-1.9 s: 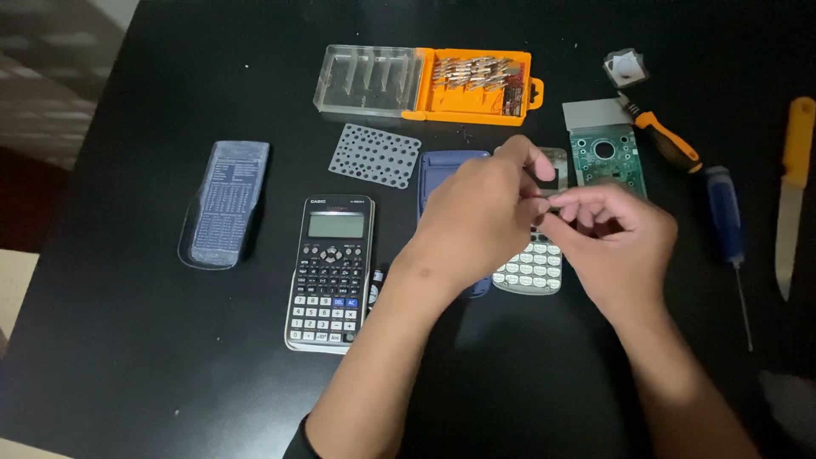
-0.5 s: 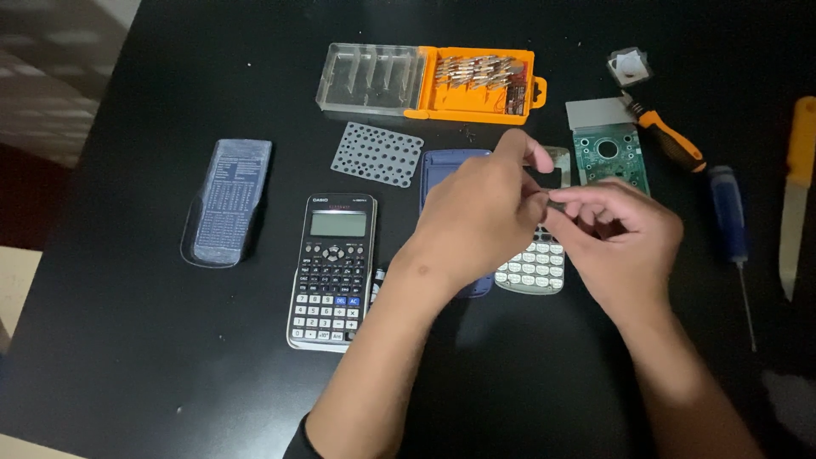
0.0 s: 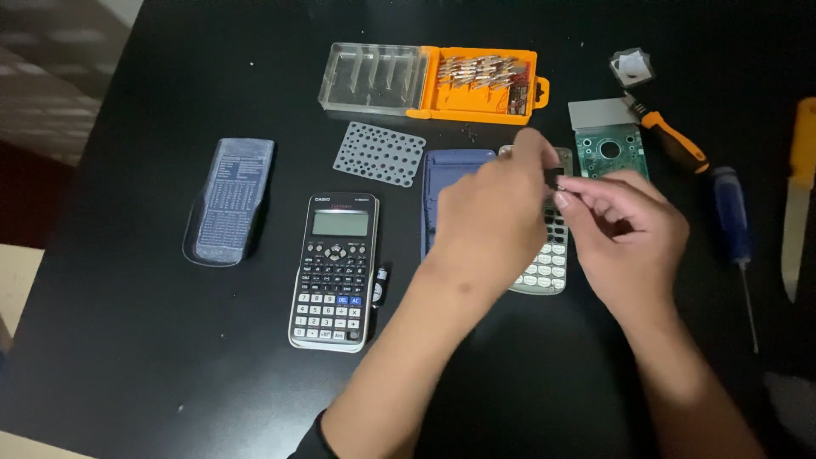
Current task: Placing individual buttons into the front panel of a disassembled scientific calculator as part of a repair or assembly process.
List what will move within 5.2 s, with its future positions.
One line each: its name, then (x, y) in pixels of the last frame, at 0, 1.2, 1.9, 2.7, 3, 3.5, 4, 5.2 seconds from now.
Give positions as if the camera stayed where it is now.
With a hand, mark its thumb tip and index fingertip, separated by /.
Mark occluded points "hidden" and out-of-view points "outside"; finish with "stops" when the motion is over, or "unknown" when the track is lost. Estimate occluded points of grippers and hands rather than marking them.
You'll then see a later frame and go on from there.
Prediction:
left hand: (529, 201)/(544, 169) (527, 205)/(551, 198) (533, 190)/(546, 193) (521, 199)/(545, 197) (523, 202)/(550, 194) (524, 198)/(546, 194) stops

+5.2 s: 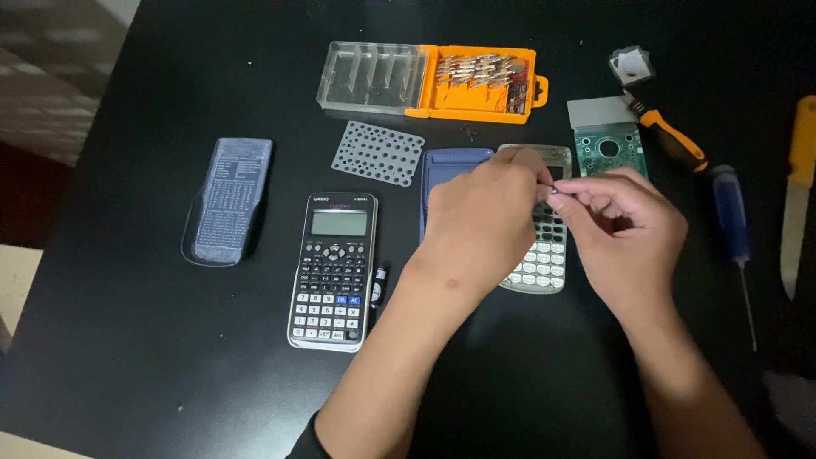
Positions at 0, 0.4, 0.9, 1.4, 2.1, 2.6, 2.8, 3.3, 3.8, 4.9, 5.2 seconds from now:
left hand: (518, 204)/(540, 191) (517, 202)/(539, 192) (526, 198)/(533, 190) (522, 193)/(527, 193) (530, 195)/(526, 192) (529, 191)/(532, 194) (536, 189)/(533, 193) (538, 187)/(528, 200) (515, 184)/(504, 186) (529, 195)/(513, 197) (529, 193)/(513, 197)

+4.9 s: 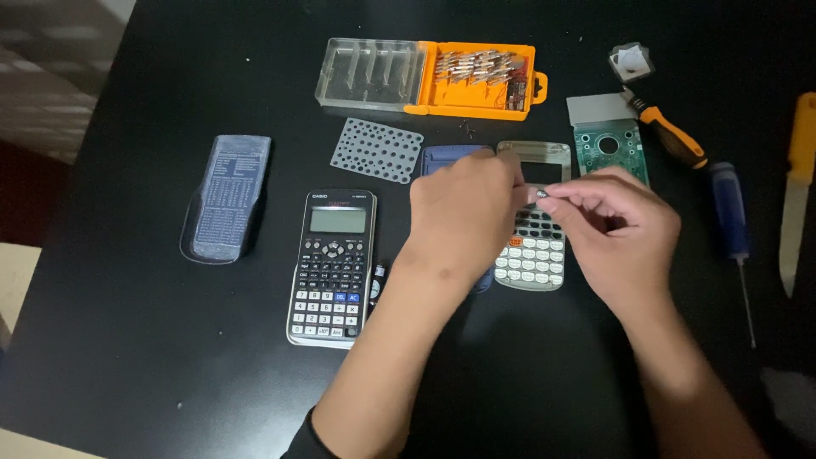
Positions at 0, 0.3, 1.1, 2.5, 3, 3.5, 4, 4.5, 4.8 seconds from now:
small black calculator button: (542, 194) (543, 193) (541, 195) (539, 197) (537, 197) (551, 192) (550, 191) (525, 214) (522, 215)
left hand: (528, 191)/(512, 193) (528, 190)/(512, 194) (527, 193)/(513, 195) (523, 190)/(512, 194) (515, 196)/(513, 195) (515, 199)/(536, 205) (499, 188)/(519, 193) (485, 192)/(507, 191) (484, 206)/(509, 189)
right hand: (543, 202)/(549, 187) (543, 202)/(549, 188) (540, 203)/(549, 190) (541, 206)/(545, 193) (540, 205)/(545, 191) (552, 200)/(555, 184) (551, 200)/(554, 187) (534, 225)/(528, 207) (528, 226)/(526, 212)

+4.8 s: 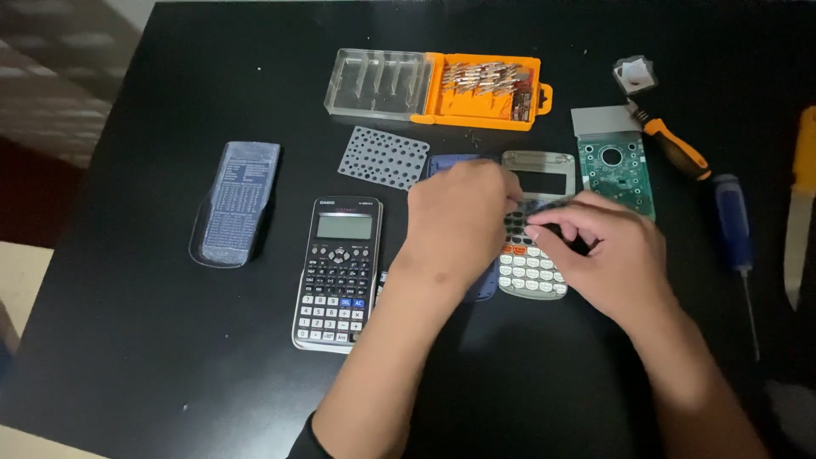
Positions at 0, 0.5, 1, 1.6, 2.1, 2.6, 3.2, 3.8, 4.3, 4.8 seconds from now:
small black calculator button: (527, 224) (555, 203) (563, 199) (567, 196) (559, 204) (557, 209) (563, 200) (562, 198) (562, 200) hidden
left hand: (489, 215)/(514, 199) (503, 222)/(529, 212) (512, 230)/(522, 233) (531, 206)/(524, 223) (508, 215)/(521, 222) (516, 217)/(527, 217) (542, 224)/(544, 225) (515, 225)/(541, 219) (514, 225)/(544, 219) (514, 223)/(548, 220)
right hand: (533, 235)/(531, 221) (562, 213)/(560, 199) (563, 209)/(566, 190) (578, 203)/(563, 184) (569, 205)/(563, 191) (564, 213)/(568, 195) (566, 207)/(572, 196) (568, 204)/(568, 188) stops

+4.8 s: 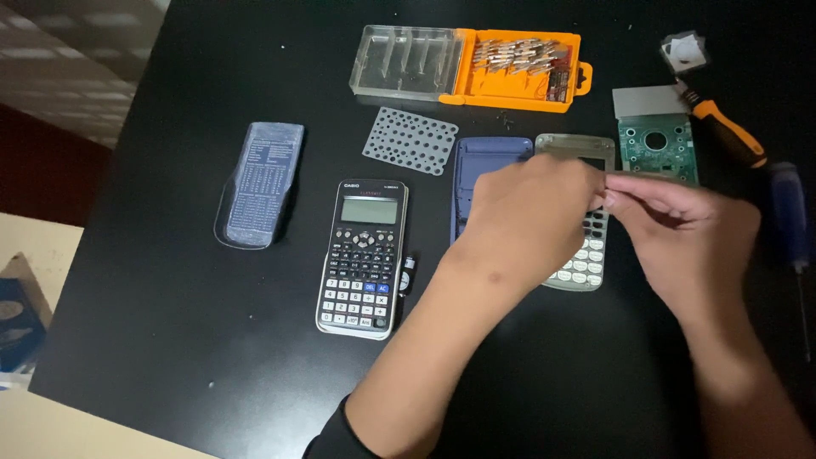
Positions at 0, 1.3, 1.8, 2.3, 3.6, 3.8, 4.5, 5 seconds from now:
small black calculator button: hidden (603, 213) (625, 197) (616, 198) (629, 185) (631, 183) hidden hidden
left hand: (550, 210)/(586, 208) (535, 199)/(547, 196) (543, 206)/(556, 194) (537, 219)/(547, 197) (562, 218)/(556, 210) (567, 221)/(560, 212) (559, 204)/(589, 215) (594, 190)/(637, 187)
right hand: (602, 195)/(607, 174) (602, 229)/(601, 197) (627, 211)/(623, 185) (615, 213)/(613, 188) (630, 197)/(623, 174) (631, 194)/(627, 174) (641, 184)/(630, 167) (649, 168)/(651, 192)

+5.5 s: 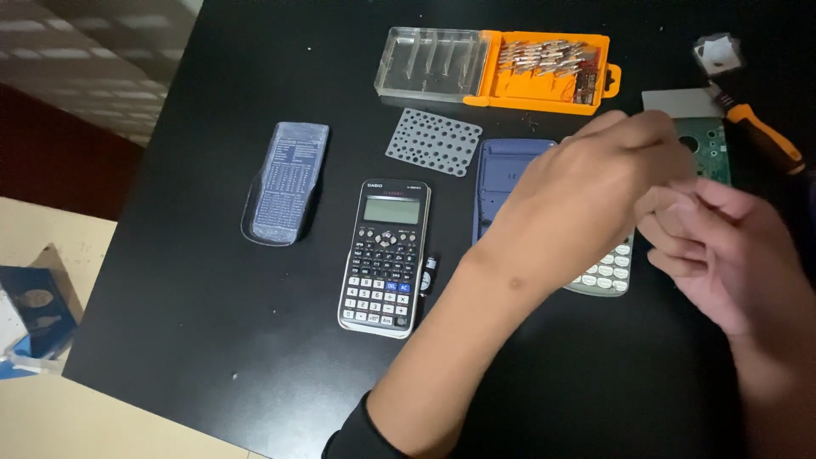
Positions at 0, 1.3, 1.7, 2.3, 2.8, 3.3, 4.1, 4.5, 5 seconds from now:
small black calculator button: hidden (696, 198) (699, 198) (698, 203) (693, 207) (675, 210) (686, 200) (693, 199) (702, 198)
left hand: (681, 193)/(667, 192) (685, 193)/(699, 195) (690, 194)/(702, 190) (657, 216)/(669, 176) (598, 182)/(615, 180) (596, 174)/(594, 192) (703, 209)/(705, 195) (681, 203)/(682, 198) (682, 186)/(693, 188)
right hand: (659, 208)/(647, 216) (683, 195)/(685, 214) (692, 199)/(689, 220) (680, 200)/(705, 236) (674, 211)/(670, 212) (677, 216)/(651, 207) (681, 202)/(678, 218) (669, 203)/(663, 222) (686, 199)/(698, 212)

